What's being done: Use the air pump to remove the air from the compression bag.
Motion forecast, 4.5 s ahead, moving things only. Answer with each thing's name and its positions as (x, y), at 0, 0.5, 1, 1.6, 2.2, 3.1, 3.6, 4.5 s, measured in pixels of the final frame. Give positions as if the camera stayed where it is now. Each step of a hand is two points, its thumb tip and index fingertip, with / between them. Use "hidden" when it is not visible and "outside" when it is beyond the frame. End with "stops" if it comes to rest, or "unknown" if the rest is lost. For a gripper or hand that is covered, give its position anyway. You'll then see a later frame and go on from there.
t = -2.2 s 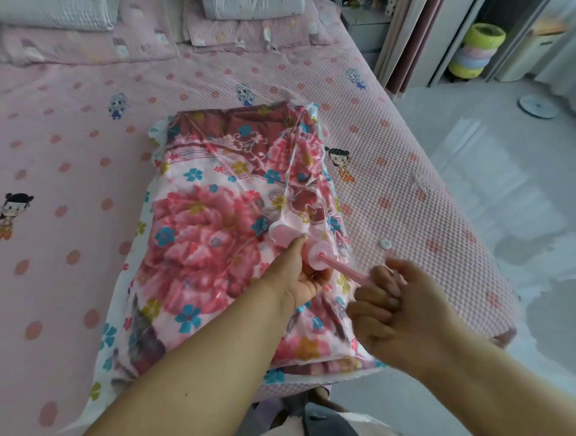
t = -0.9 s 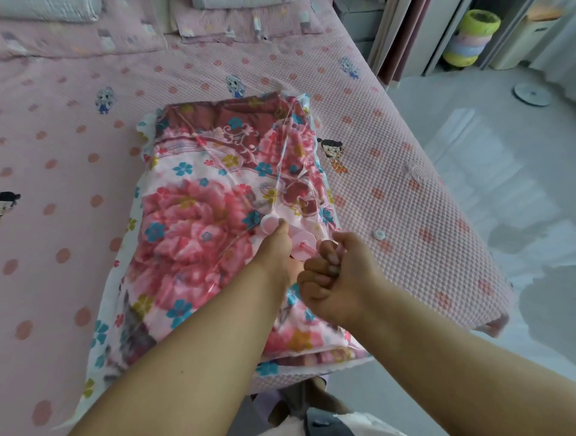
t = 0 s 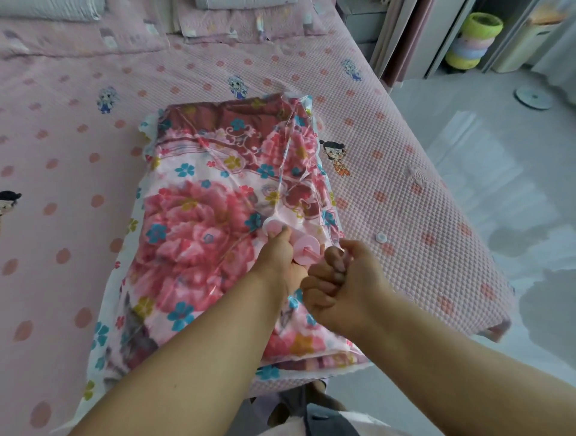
pink hand air pump: (307, 249) (308, 253) (306, 253) (300, 238) (306, 249) (306, 251) (310, 255) (305, 252)
left hand: (287, 225)/(304, 238) (286, 225)/(295, 230) (284, 226)/(295, 230) (284, 225)/(307, 240) (287, 226)/(300, 234) stops
right hand: (338, 243)/(353, 275) (351, 255)/(372, 293) (366, 248)/(373, 295) (321, 233)/(331, 253) (352, 215)/(350, 268) (322, 227)/(342, 281) (340, 234)/(369, 286) (327, 223)/(354, 290)

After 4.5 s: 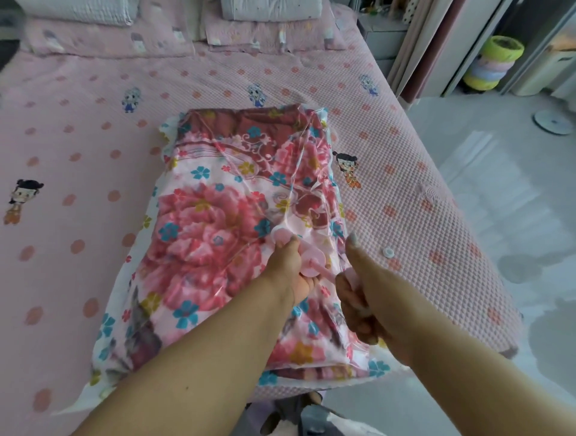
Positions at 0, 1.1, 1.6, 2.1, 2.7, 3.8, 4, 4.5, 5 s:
pink hand air pump: (312, 261) (303, 249) (308, 250) (314, 250) (313, 254) (304, 249) (309, 259) (311, 258) (310, 250)
right hand: (338, 234)/(359, 302) (355, 237)/(344, 270) unknown

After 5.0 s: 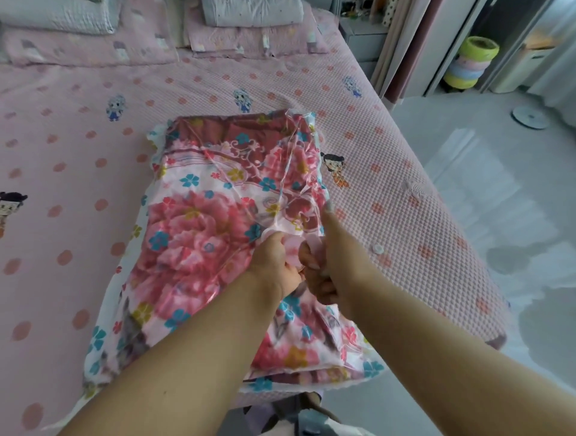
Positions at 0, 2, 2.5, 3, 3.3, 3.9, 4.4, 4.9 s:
pink hand air pump: (298, 248) (295, 261) (300, 264) (301, 267) (301, 263) (304, 247) (297, 237) (290, 234)
right hand: (324, 199)/(323, 268) (345, 241)/(349, 310) (350, 233)/(356, 302) (348, 234)/(350, 303) (328, 229)/(334, 290) (343, 200)/(345, 261) (329, 184)/(329, 241) (309, 195)/(315, 245)

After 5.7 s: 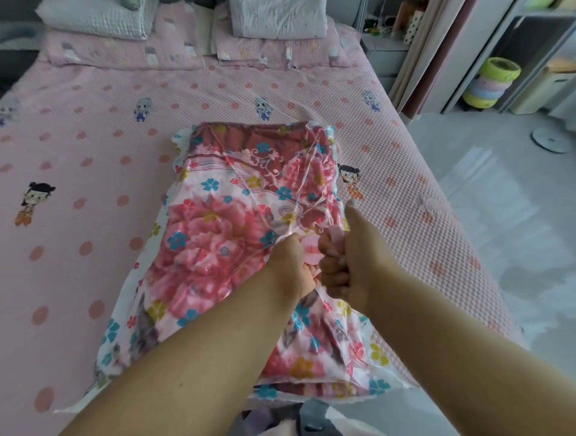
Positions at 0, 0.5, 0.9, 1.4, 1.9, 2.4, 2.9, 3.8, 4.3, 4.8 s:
pink hand air pump: (312, 248) (309, 253) (312, 256) (307, 253) (310, 255) (316, 266) (318, 274) (319, 271) (317, 270) (315, 266)
left hand: (302, 249)/(315, 249) (309, 262)/(312, 263) (308, 260)/(315, 259) (312, 264)/(314, 266) (305, 266)/(320, 259) (306, 261)/(318, 258) (304, 261)/(316, 257) (306, 258)/(315, 256) stops
right hand: (343, 205)/(345, 255) (330, 216)/(333, 269) (337, 214)/(339, 272) (328, 217)/(329, 274) (334, 219)/(335, 273) (346, 227)/(348, 292) (363, 235)/(363, 305) (366, 234)/(369, 303) (375, 232)/(372, 305) (363, 220)/(360, 290)

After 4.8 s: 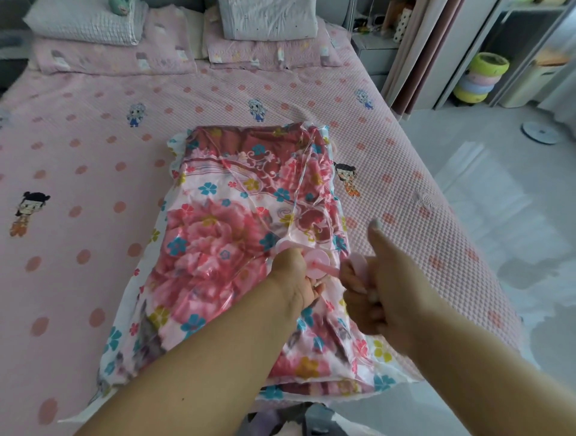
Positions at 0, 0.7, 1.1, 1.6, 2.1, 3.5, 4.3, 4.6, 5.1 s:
right hand: (364, 216)/(365, 285) (342, 224)/(347, 289) (334, 222)/(335, 284) (346, 229)/(349, 295) (369, 230)/(374, 299) (375, 219)/(373, 286) (384, 227)/(394, 292) (347, 220)/(351, 278) (356, 227)/(363, 290)

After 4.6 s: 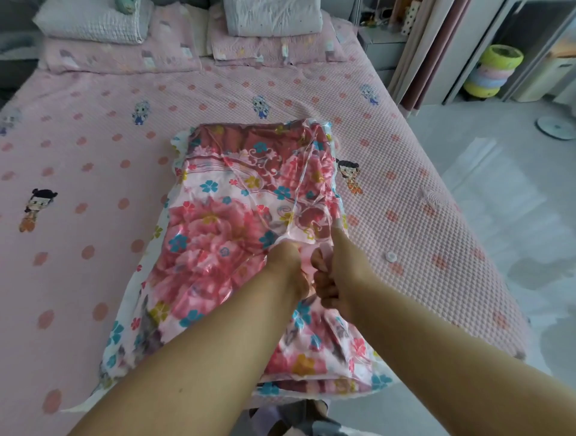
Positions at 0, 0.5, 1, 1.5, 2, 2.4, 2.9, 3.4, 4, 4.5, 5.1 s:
left hand: (303, 255)/(315, 257) (304, 251)/(315, 255) (299, 248)/(312, 252) (296, 250)/(309, 252) (299, 251)/(312, 253) (297, 253)/(310, 254) (294, 252)/(307, 255) (298, 255)/(310, 254) (299, 256)/(313, 247) (302, 255)/(307, 247) (305, 238)/(316, 245)
right hand: (339, 217)/(341, 276) (346, 224)/(352, 288) (353, 220)/(356, 285) (369, 221)/(367, 292) (364, 219)/(359, 284) (370, 227)/(367, 295) (362, 220)/(355, 285) (339, 218)/(335, 274) (333, 212)/(331, 264) (338, 217)/(338, 274) (346, 223)/(324, 241)

